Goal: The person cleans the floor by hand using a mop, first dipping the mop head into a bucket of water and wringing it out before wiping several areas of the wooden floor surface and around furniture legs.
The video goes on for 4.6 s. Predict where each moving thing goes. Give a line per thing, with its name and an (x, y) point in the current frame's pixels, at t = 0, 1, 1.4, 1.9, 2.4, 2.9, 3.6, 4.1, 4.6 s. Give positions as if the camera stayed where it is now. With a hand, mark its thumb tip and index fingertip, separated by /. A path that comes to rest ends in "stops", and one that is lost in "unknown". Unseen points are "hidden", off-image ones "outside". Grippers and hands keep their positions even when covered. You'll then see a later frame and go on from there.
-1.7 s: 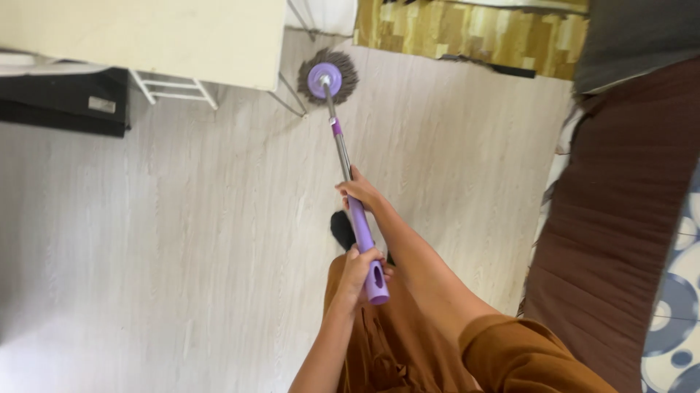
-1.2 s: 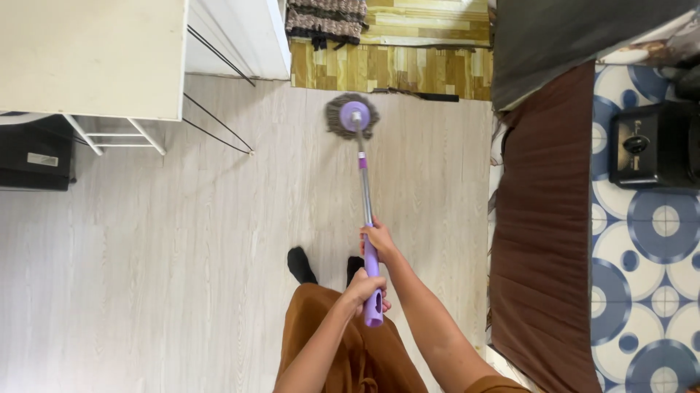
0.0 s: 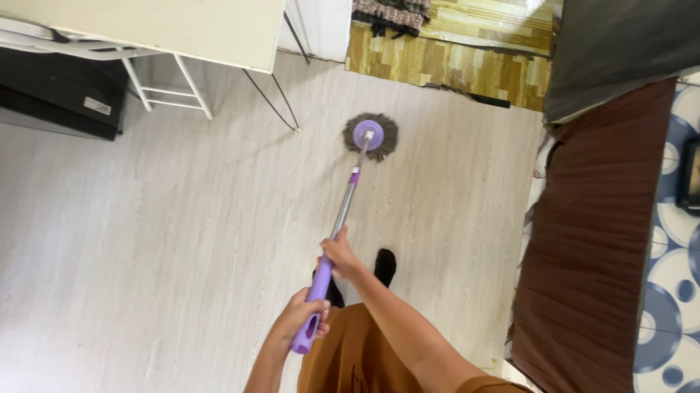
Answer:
purple-handled spin mop: (346, 205) (316, 180) (330, 186) (335, 176) (451, 196) (409, 198) (476, 216) (300, 231) (202, 254)
gray-brown string mop pad: (371, 135) (306, 102) (348, 111) (321, 87) (485, 124) (460, 132) (527, 172) (341, 161) (215, 168)
left hand: (327, 304)/(326, 293) (325, 268)/(316, 254) (306, 282)/(303, 270) (350, 276)/(334, 252) (422, 279)/(414, 254) (371, 292)/(365, 268) (423, 268)/(423, 253) (232, 334)/(236, 310) outside/(155, 366)
right hand: (322, 242)/(340, 226) (313, 212)/(327, 188) (316, 219)/(335, 203) (330, 214)/(340, 201) (424, 224)/(427, 223) (371, 229)/(382, 227) (439, 230)/(442, 231) (276, 260)/(289, 256) (192, 299)/(208, 290)

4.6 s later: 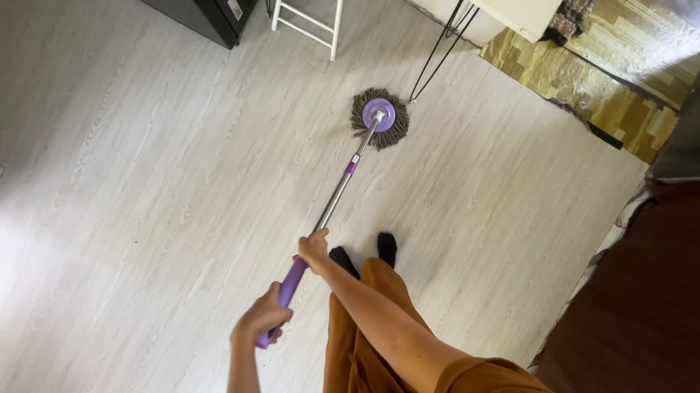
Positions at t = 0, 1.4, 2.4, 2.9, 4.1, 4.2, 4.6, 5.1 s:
purple-handled spin mop: (336, 199) (366, 86) (413, 95) (394, 40) (393, 71) (402, 92) (388, 90) (365, 128)
gray-brown string mop pad: (380, 118) outside (357, 21) outside outside (358, 5) (367, 14) (364, 38)
left hand: (285, 319)/(282, 295) (392, 177)/(370, 168) (465, 164)/(471, 177) (413, 179)/(412, 180) (384, 219)/(383, 211) (382, 218)/(381, 211) (345, 216)/(348, 208) (350, 219)/(350, 223)
right hand: (304, 239)/(316, 235) (366, 142)/(379, 114) (477, 200)/(480, 168) (448, 116)/(449, 91) (433, 161)/(440, 140) (444, 190)/(453, 169) (400, 171)/(414, 156) (356, 234)/(372, 214)

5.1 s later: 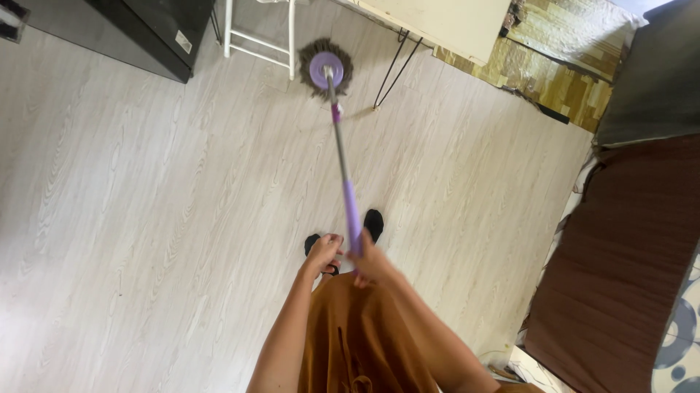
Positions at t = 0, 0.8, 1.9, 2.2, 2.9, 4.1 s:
purple-handled spin mop: (341, 153) (356, 142) (300, 216) (311, 190) (247, 191) (398, 193)
gray-brown string mop pad: (326, 69) (353, 73) (272, 128) (305, 114) (238, 109) (427, 132)
left hand: (341, 240)/(341, 241) (366, 227)/(358, 216) (330, 325)/(307, 306) (314, 284)/(299, 260) (267, 293)/(249, 268) (375, 284)/(366, 256)
right hand: (350, 256)/(361, 232) (348, 171)/(352, 168) (300, 260)/(310, 246) (301, 218)/(311, 214) (244, 236)/(260, 218) (371, 223)/(382, 216)

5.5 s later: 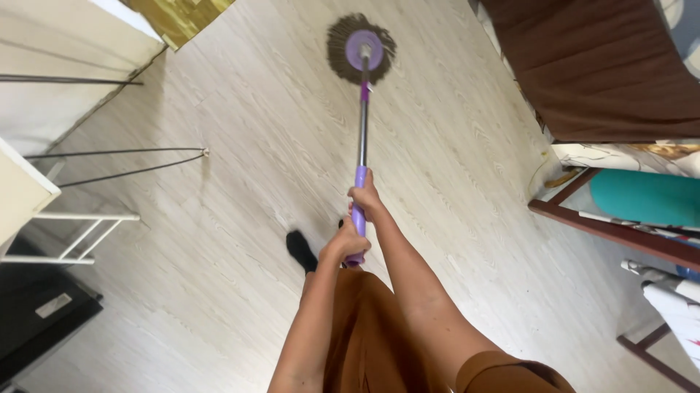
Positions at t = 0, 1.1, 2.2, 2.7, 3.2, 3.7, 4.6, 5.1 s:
purple-handled spin mop: (363, 136) (370, 89) (435, 74) (496, 169) (514, 169) (425, 78) (491, 194) (455, 194)
gray-brown string mop pad: (361, 49) (352, 15) (419, 19) (499, 120) (528, 160) (425, 23) (496, 144) (456, 156)
left hand: (365, 245)/(347, 219) (381, 195)/(376, 185) (411, 179)/(399, 158) (443, 247)/(436, 228) (467, 201)/(456, 194) (413, 181)/(402, 170) (438, 262)/(430, 250) (403, 231)/(407, 197)
right hand: (350, 193)/(367, 168) (358, 143)/(374, 127) (406, 123)/(425, 112) (456, 201)/(472, 201) (466, 174)/(477, 181) (394, 129)/(417, 117) (452, 209)/(456, 211) (431, 184)/(430, 180)

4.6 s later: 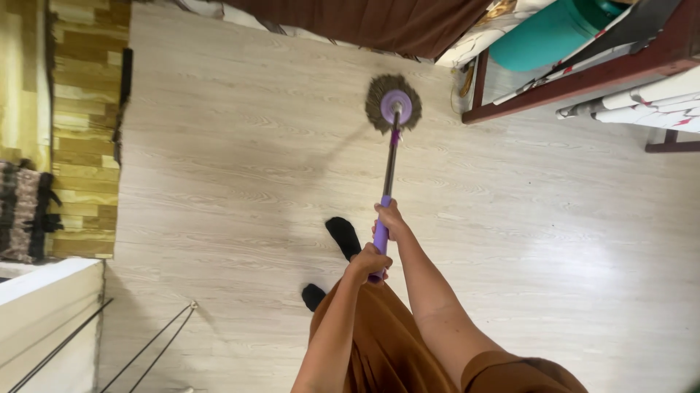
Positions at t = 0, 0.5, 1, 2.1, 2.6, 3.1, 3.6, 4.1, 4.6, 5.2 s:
purple-handled spin mop: (390, 172) (346, 214) (249, 286) (276, 280) (267, 298) (304, 298) (325, 357) (333, 361) (320, 364) (330, 353)
gray-brown string mop pad: (393, 104) (366, 146) (292, 175) (341, 224) (348, 212) stops
left hand: (389, 264)/(380, 256) (329, 277)/(314, 247) (279, 261)/(266, 248) (313, 285)/(309, 284) (291, 294)/(294, 286) (321, 321)/(310, 297) outside outside outside outside
right hand: (375, 206)/(385, 201) (322, 224)/(320, 220) (264, 309)/(258, 291) (355, 238)/(349, 240) (321, 260)/(331, 223) (310, 254)/(314, 251) (324, 300)/(339, 284) (325, 367)/(336, 340) (312, 375)/(330, 350) (322, 346)/(330, 332)

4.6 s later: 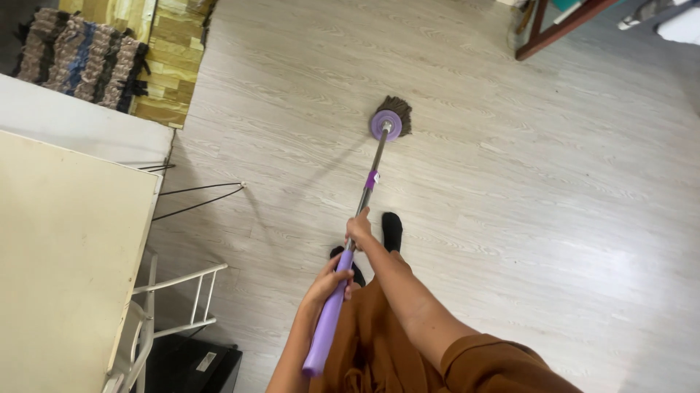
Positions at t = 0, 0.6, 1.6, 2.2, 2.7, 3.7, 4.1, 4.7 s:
purple-handled spin mop: (364, 202) (377, 185) (375, 147) (340, 108) (323, 73) (289, 59) (300, 46) (276, 58)
gray-brown string mop pad: (394, 116) (394, 116) (394, 116) (394, 116) (394, 116) (294, 62) (309, 31) (287, 41)
left hand: (351, 274)/(347, 252) (375, 236)/(373, 223) (404, 211)/(385, 194) (339, 157)/(345, 144) (338, 142)/(341, 142) (310, 117)/(318, 121) (292, 107)/(307, 113) (269, 128)/(284, 125)
right hand: (353, 219)/(371, 209) (367, 192)/(374, 187) (378, 170)/(387, 157) (340, 127)/(341, 128) (327, 124)/(325, 122) (303, 120)/(304, 116) (308, 98)/(313, 92) (290, 103)/(292, 97)

